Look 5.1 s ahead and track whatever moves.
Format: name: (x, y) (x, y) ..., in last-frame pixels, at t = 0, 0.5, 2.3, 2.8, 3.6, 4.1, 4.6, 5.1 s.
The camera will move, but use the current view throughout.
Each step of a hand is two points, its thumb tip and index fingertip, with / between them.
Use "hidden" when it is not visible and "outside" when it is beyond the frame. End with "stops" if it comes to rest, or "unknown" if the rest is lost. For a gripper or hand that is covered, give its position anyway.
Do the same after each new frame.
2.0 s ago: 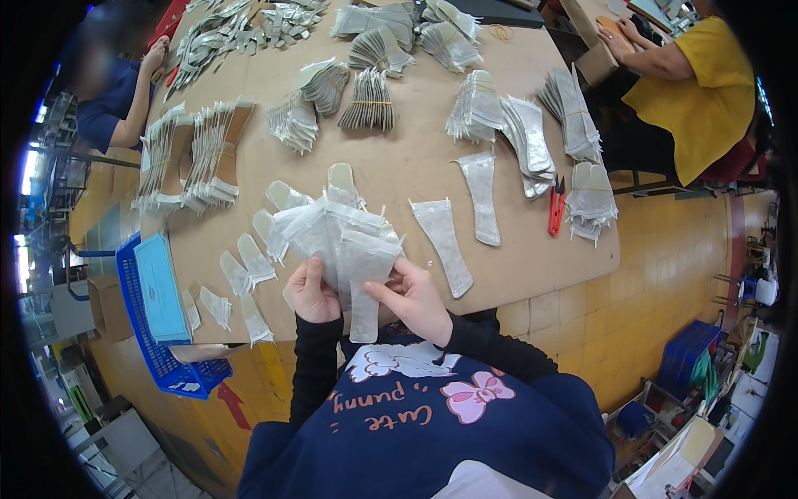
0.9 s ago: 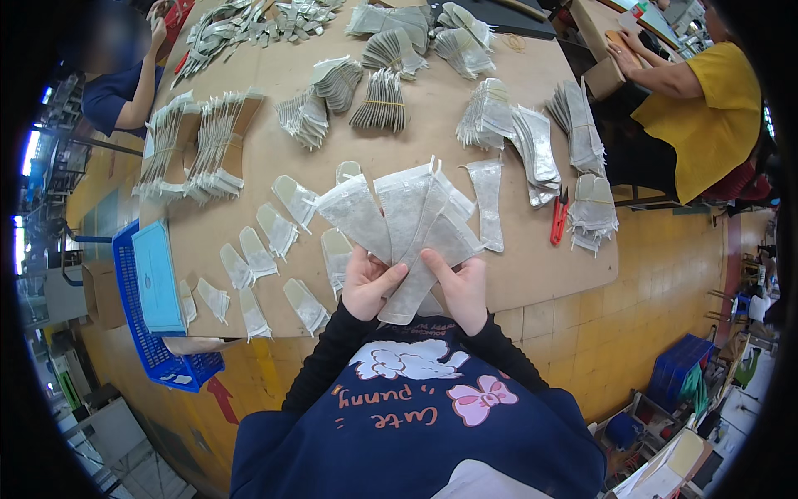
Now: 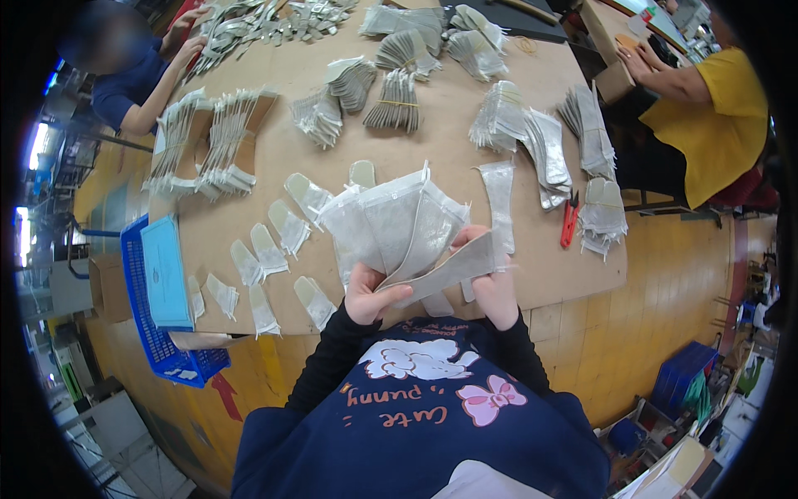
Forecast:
fanned bunch of silver fabric pieces: (405, 237) (424, 254) (362, 222) (393, 218) (440, 235) (453, 252) (466, 266) (470, 259)
left hand: (407, 290)/(398, 239) (419, 307)/(420, 261) (358, 276)/(343, 225) (375, 274)/(366, 223) (419, 289)/(421, 237) (428, 300)/(432, 249) (436, 314)/(446, 272) (427, 304)/(435, 264)
right hand: (462, 257)/(453, 237) (451, 288)/(455, 242) (419, 295)/(421, 258) (562, 149)/(587, 133) (484, 237)/(473, 221) (469, 258)/(458, 228) (473, 233)/(466, 236) (551, 226)/(545, 218)

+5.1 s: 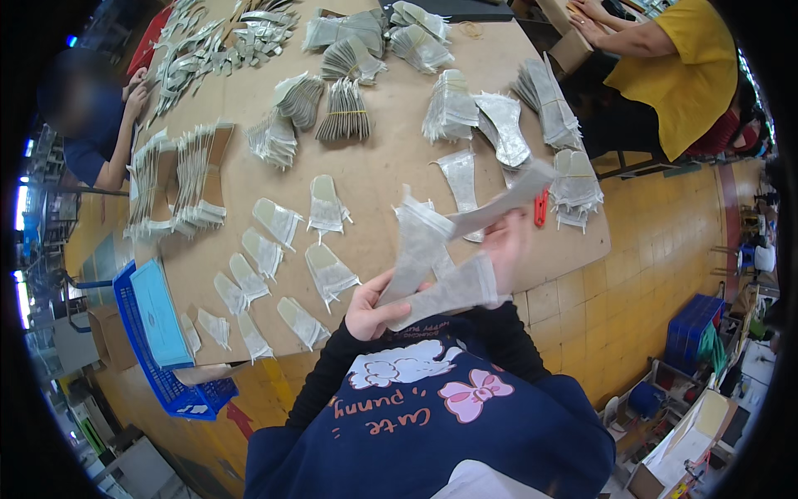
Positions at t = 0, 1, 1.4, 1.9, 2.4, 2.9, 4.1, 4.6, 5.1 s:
fanned bunch of silver fabric pieces: (439, 256) (560, 126) (538, 108) (501, 119) hidden hidden hidden hidden hidden
long silver fabric piece: hidden (346, 225) (349, 229) (344, 229) (374, 223) (399, 214) (233, 248) (167, 344) (177, 321)
long silver fabric piece: (428, 248) (428, 248) (428, 248) (428, 248) (428, 248) (422, 221) hidden hidden hidden
long silver fabric piece: (463, 190) (463, 190) (463, 190) (463, 190) (457, 199) (425, 219) hidden hidden hidden
left hand: (404, 307)/(407, 266) (377, 267)/(372, 243) (379, 271)/(375, 248) (376, 271)/(369, 248) (388, 258)/(392, 240) (437, 283)/(439, 254) (283, 254)/(243, 223) (174, 333)/(131, 321) (176, 320)/(148, 272)
right hand: (517, 209)/(511, 201) (557, 112)/(573, 89) (528, 106)/(545, 78) (495, 130)/(509, 98) (460, 216)/(471, 176) (429, 239)/(445, 190) (502, 127)/(524, 95) (510, 125)/(526, 89) (510, 124)/(526, 90)

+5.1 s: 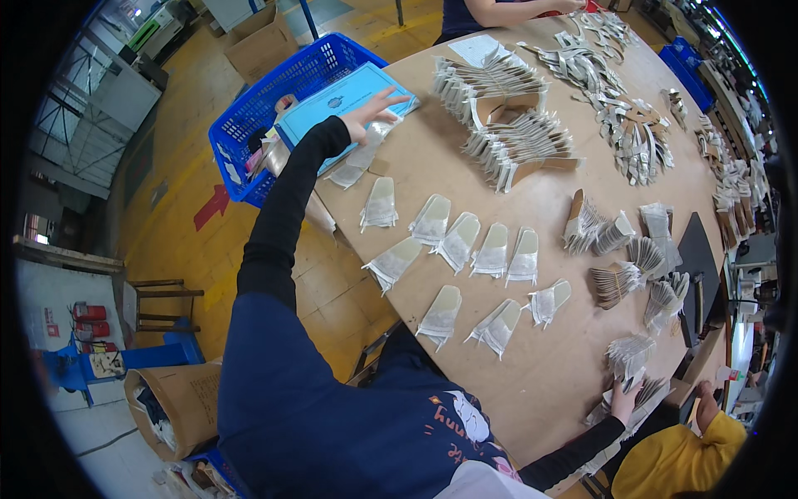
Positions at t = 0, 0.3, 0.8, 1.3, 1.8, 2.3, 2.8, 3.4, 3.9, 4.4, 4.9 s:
long silver fabric piece: (364, 150) (369, 150) (374, 146) (381, 138) (341, 101) (340, 122) (354, 135) stops
thick stack of long silver pieces: (620, 393) (620, 393) (620, 393) (620, 393) (620, 393) (616, 393) (613, 395) (574, 402) (560, 408) (610, 396) (588, 392)
left hand: (359, 143)/(402, 95) (361, 144)/(414, 109) (363, 147)/(403, 121) (363, 174)/(356, 160) (328, 140)/(323, 127) (324, 148)/(325, 134) (510, 282)/(521, 275) (549, 398)/(551, 386) (543, 368)/(546, 375) (575, 382)/(601, 363) (553, 384)/(591, 392)

